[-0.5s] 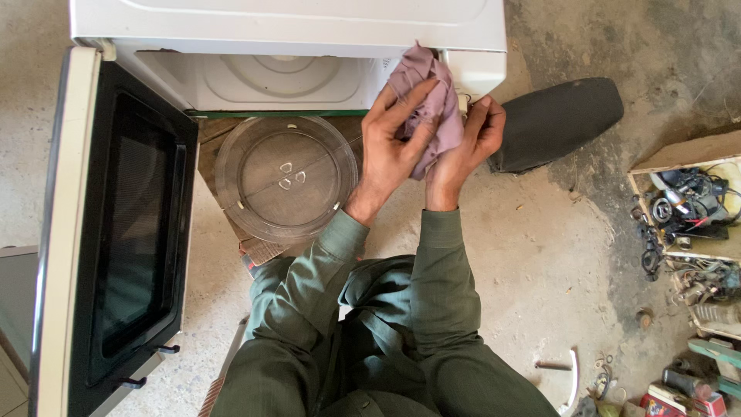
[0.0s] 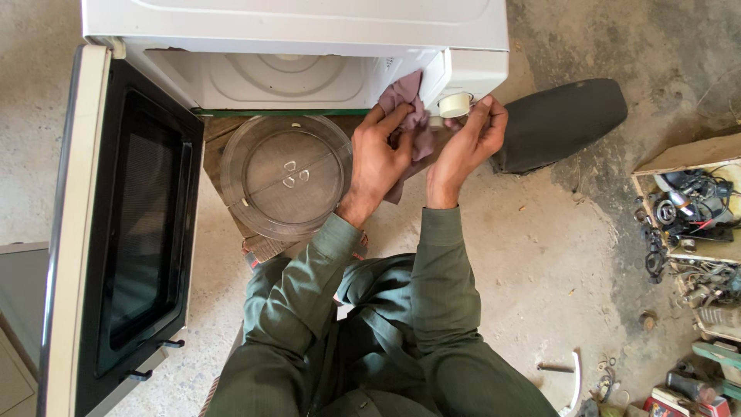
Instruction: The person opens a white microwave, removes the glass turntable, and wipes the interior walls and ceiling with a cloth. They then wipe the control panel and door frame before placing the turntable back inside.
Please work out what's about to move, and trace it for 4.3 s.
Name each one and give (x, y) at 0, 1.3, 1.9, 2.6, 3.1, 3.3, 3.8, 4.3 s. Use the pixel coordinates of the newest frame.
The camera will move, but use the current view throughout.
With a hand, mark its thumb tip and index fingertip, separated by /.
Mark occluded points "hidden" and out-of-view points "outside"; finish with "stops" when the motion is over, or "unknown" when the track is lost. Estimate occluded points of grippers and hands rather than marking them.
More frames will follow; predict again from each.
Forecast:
mauve cleaning cloth: (405, 119) (400, 113) (418, 80) (404, 102) (395, 116) (391, 117) (388, 124) (393, 146)
left hand: (405, 130)/(407, 103) (406, 130)/(399, 98) (421, 111)/(436, 67) (402, 132)/(416, 83) (396, 138)/(405, 96) (397, 146)/(399, 102) (401, 140)/(395, 105) (393, 143)/(389, 126)

